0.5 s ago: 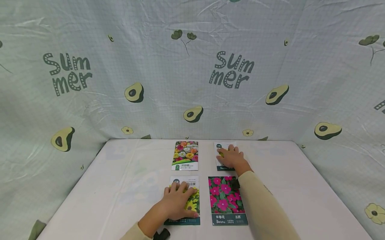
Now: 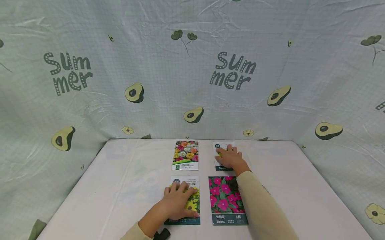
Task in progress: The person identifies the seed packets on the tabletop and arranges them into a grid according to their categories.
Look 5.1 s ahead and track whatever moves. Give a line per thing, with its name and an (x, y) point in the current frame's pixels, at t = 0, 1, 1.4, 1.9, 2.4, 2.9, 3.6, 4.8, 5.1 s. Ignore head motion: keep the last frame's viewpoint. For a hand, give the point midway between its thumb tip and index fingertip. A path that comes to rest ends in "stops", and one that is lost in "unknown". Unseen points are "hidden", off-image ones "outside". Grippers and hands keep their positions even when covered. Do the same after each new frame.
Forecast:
right hand: (214, 153) (211, 153) (209, 153) (207, 153) stops

